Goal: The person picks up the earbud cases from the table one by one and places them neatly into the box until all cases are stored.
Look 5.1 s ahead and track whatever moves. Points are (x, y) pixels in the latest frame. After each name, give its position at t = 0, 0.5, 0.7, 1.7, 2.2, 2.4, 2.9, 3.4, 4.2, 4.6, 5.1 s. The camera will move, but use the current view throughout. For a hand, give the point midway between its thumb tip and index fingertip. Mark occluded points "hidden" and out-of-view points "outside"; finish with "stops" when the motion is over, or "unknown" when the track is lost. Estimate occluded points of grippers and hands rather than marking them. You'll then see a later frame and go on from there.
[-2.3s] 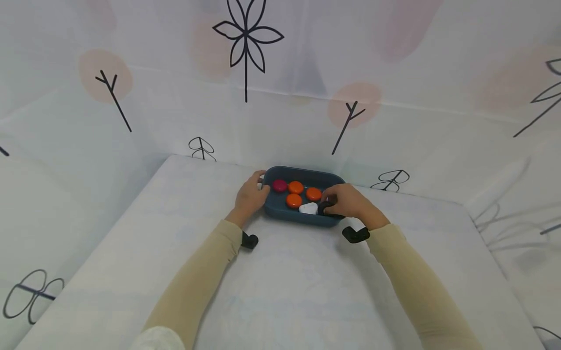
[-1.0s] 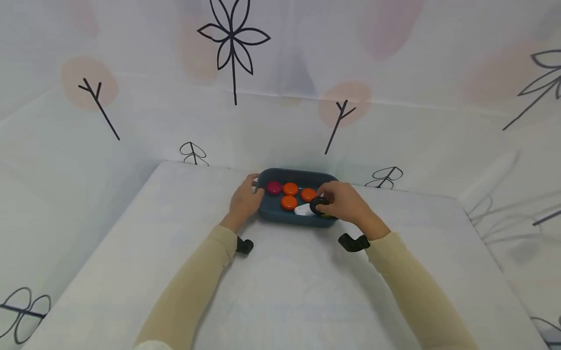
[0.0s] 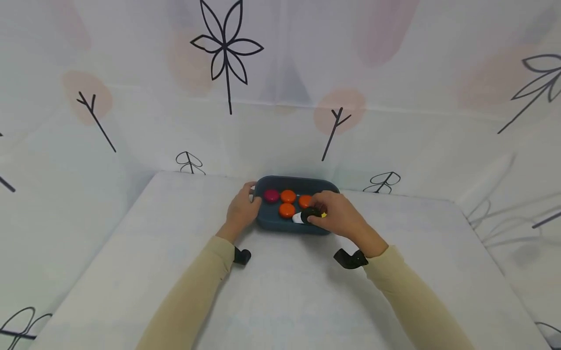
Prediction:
black round earbud case: (311, 216) (301, 220) (298, 223) (284, 240) (277, 246) (276, 247) stops
right hand: (317, 215) (306, 220) (303, 223) (288, 239) (282, 244) (280, 245) (277, 248) (277, 246) (281, 241) (291, 227) (301, 213)

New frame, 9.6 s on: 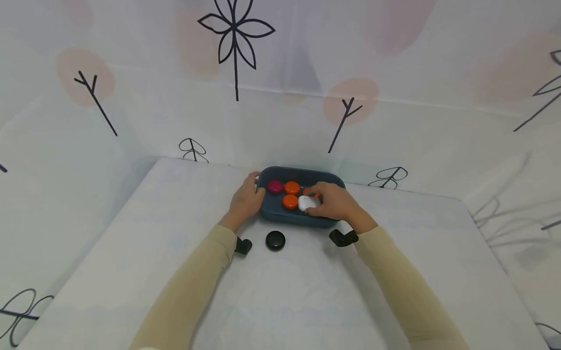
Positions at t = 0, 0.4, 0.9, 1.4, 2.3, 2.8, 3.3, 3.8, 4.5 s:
white rectangular earbud case: (309, 203) (311, 204) (312, 208) (312, 215) (310, 231) (303, 240) (299, 245) stops
right hand: (313, 204) (316, 205) (318, 211) (316, 217) (315, 233) (308, 243) (304, 247) stops

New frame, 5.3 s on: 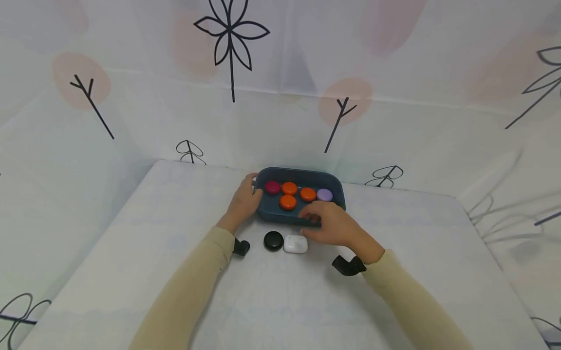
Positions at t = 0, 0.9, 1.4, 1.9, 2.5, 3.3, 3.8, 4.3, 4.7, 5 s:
right hand: (309, 227) (323, 204) (324, 204) (325, 206) (327, 210) (327, 211) (327, 211) (323, 209) stops

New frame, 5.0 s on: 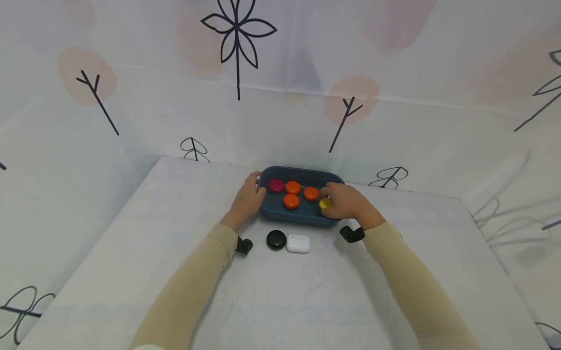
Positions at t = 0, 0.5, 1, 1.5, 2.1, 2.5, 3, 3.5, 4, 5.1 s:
yellow round earbud case: (326, 203) (329, 204) (332, 211) (331, 225) (328, 237) (324, 242) stops
right hand: (328, 206) (331, 206) (334, 215) (332, 229) (329, 243) (325, 246) (323, 246) (321, 248) (320, 248) (322, 223)

